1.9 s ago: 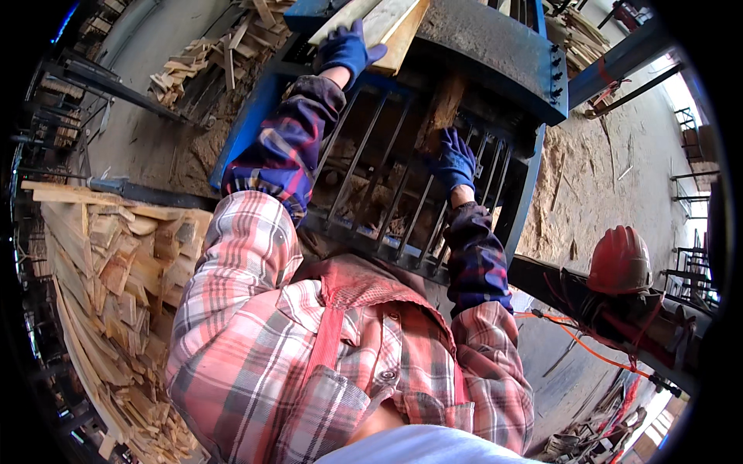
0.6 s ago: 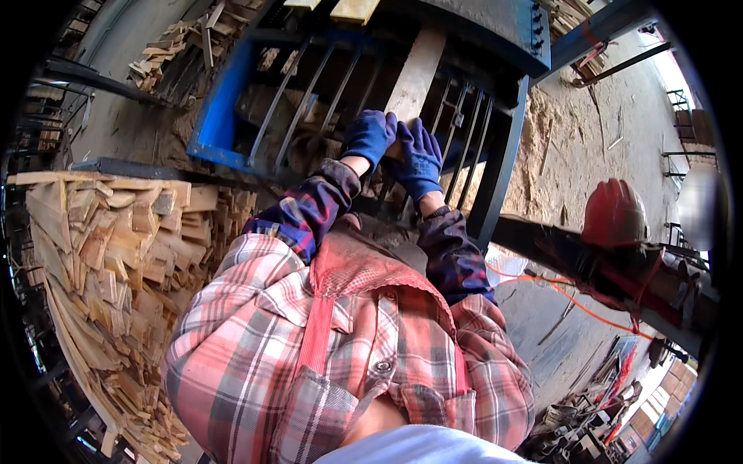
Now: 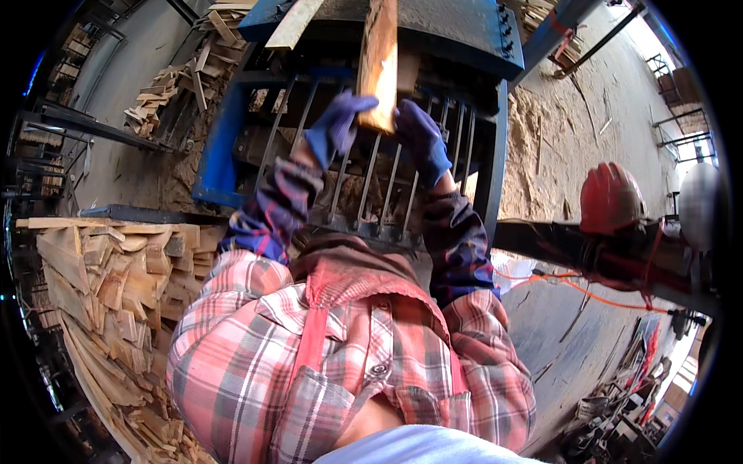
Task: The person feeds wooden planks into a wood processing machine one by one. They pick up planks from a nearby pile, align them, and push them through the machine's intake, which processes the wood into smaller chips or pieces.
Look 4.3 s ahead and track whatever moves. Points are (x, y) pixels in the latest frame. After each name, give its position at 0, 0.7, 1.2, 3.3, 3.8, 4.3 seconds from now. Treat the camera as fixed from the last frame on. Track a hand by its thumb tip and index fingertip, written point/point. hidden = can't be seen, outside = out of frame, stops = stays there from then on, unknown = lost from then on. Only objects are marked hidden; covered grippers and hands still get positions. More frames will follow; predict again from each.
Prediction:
yellow plank with bark edge: (378, 63) (380, 146) (395, 108) hidden hidden hidden
left hand: (374, 102)/(383, 97) (364, 166)/(355, 157) (360, 62)/(339, 41) (290, 260)/(288, 259) (195, 289)/(195, 285) (182, 274)/(181, 276)
right hand: (402, 119)/(397, 110) (359, 226)/(374, 178) (387, 166)/(399, 131) (260, 260)/(261, 262) (202, 271)/(201, 276) (189, 304)/(197, 300)

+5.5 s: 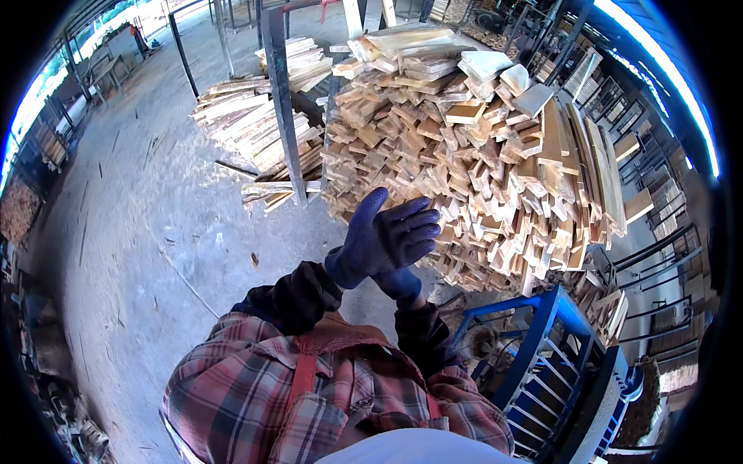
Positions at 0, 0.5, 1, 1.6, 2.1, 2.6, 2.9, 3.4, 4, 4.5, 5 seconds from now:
left hand: (377, 192)/(424, 200) (390, 202)/(433, 215) (403, 302)/(406, 291) (375, 305)/(374, 292) (393, 295)/(395, 286) (393, 308)/(390, 307) (395, 303)/(398, 304) (398, 196)/(428, 208) (404, 202)/(407, 214) (384, 223)/(377, 223) (415, 183)/(427, 194)
right hand: (363, 269)/(362, 242) (356, 280)/(353, 262) (358, 285)/(354, 278) (353, 290)/(348, 284) (355, 291)/(349, 285) (357, 296)/(350, 288) (362, 294)/(356, 285) (357, 285)/(352, 272) (355, 275)/(350, 273) (343, 262)/(346, 258) (358, 255)/(352, 256)

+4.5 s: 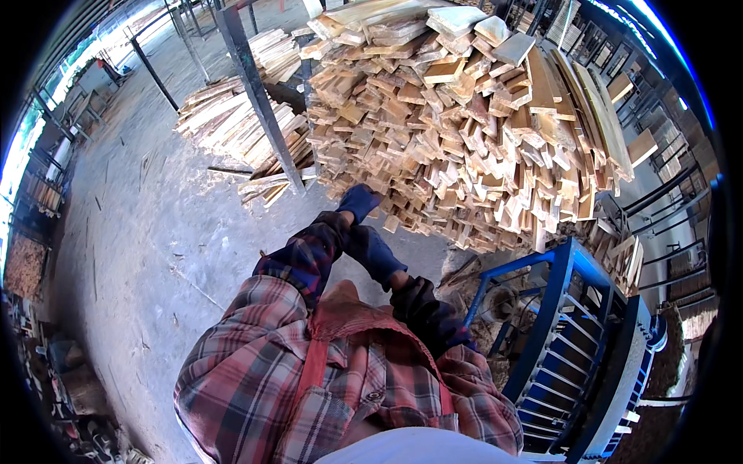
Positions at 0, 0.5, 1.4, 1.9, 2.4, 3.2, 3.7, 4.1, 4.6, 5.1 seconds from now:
left hand: (379, 196)/(372, 197) (404, 153)/(418, 162) (413, 166)/(432, 176) (404, 194)/(406, 197) (405, 221)/(410, 232) (425, 273)/(421, 276) (417, 273)/(412, 284) (387, 281)/(385, 272) (429, 238)/(432, 246) (396, 227)/(394, 223)
right hand: (341, 245)/(344, 240) (354, 237)/(349, 239) (366, 243)/(369, 235) (382, 233)/(378, 237) (428, 210)/(415, 207) (428, 201)/(417, 203) (413, 187)/(401, 183) (406, 190)/(393, 187) (408, 238)/(396, 239) (455, 162)/(441, 158)

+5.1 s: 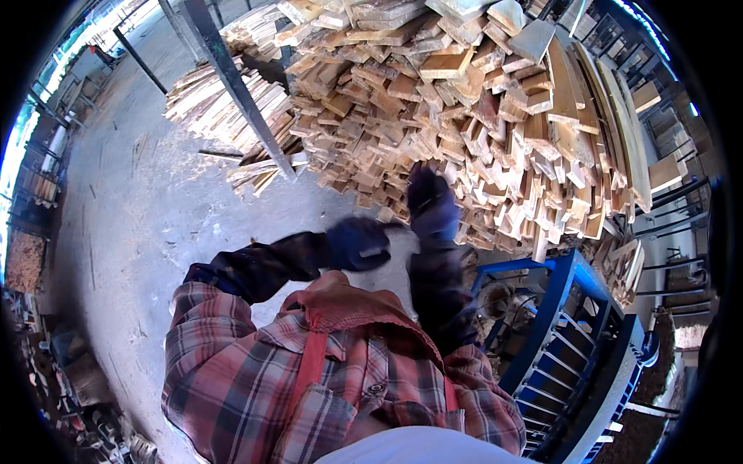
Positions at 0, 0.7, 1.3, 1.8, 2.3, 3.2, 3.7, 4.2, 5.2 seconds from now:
wide cream wooden plank: hidden (470, 3) (530, 291) (579, 384) (609, 414) (554, 411) (556, 411) (559, 412) hidden
narrow tan wooden plank: hidden hidden (537, 220) (584, 383) (625, 376) (625, 362) (625, 362) (625, 362) (568, 417)
yellowish wooden plank: hidden hidden hidden (611, 383) (627, 389) (613, 386) stops
left hand: (377, 245)/(376, 240) (347, 172)/(361, 175) (521, 233)/(556, 249) (583, 373)/(575, 373) (633, 397)/(636, 387) (537, 400)/(542, 391) (541, 400)/(539, 395) (589, 398)/(594, 396) (543, 399)/(544, 397)
right hand: (448, 175)/(432, 167) (452, 44)/(478, 14) (477, 401)/(510, 384) (518, 410)/(543, 413) (584, 412)/(591, 413) (520, 404)/(525, 412) (527, 400)/(541, 411) (536, 406)/(549, 414) (536, 401)/(542, 410)

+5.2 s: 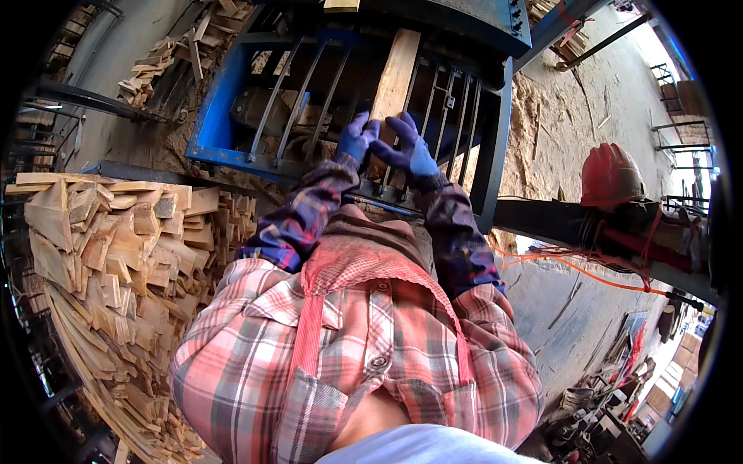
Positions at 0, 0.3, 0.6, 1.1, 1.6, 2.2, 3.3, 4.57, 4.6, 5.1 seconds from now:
narrow tan wooden plank: (395, 81) (399, 63) (402, 49) hidden hidden hidden hidden hidden hidden hidden
yellowish wooden plank: (341, 5) (341, 5) (341, 5) (374, 52) (394, 122) (392, 81) hidden hidden hidden hidden
bundle of bark-edged planks: hidden hidden hidden hidden hidden hidden (142, 433) (149, 437) (153, 438) (186, 454)
left hand: (376, 122)/(376, 115) (381, 107)/(371, 110) (382, 23)/(368, 10) (373, 134)/(347, 97) (370, 165)/(368, 154) (373, 131)/(369, 128) (209, 409)/(206, 399) (159, 443)/(155, 428) (162, 444)/(157, 429) outside/(207, 461)
right hand: (375, 147)/(394, 119) (377, 143)/(389, 110) (395, 104)/(408, 78) (384, 89)/(377, 88) (365, 208)/(380, 168) (385, 140)/(398, 110) (188, 415)/(171, 405) (127, 412)/(116, 393) (128, 412)/(118, 394) (149, 384)/(145, 378)

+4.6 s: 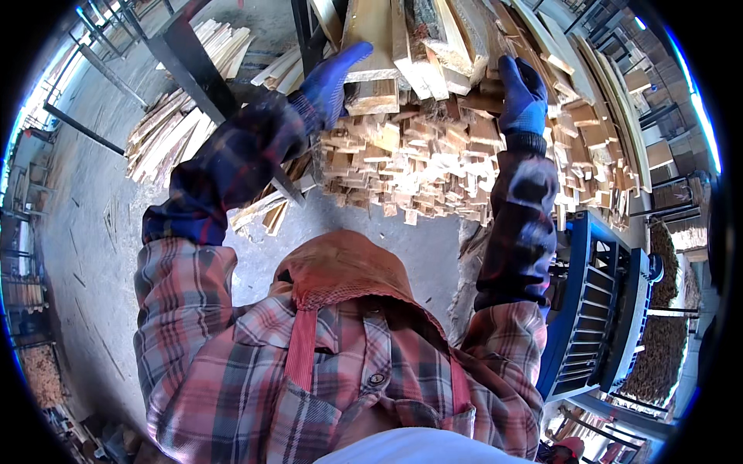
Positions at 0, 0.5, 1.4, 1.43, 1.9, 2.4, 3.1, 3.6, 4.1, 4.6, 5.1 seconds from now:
bundle of bark-edged planks: (427, 51) (390, 114) (399, 157) (397, 157) (399, 157) (450, 162) (531, 225) (545, 252) (558, 256) (568, 217) (568, 217)
golden brown wooden plank: hidden hidden hidden hidden hidden hidden hidden hidden (561, 318) (526, 339) (477, 336)
left hand: (364, 47)/(372, 51) (246, 152)/(298, 148) (308, 190)/(328, 172) (309, 191)/(329, 175) (320, 151)/(336, 144) (375, 172)/(375, 150) (546, 205)/(531, 175) (561, 230)/(556, 193) (597, 239)/(594, 198) (497, 349)/(509, 336) (435, 328)/(446, 316)
right hand: (506, 59)/(515, 59) (529, 143)/(513, 124) (517, 267)/(513, 257) (518, 272)/(515, 263) (507, 287)/(506, 283) (515, 316)/(515, 313) (520, 335)/(521, 337) (504, 354)/(506, 364) (584, 291)/(600, 319) (537, 328)/(548, 347) (460, 344)/(475, 334)

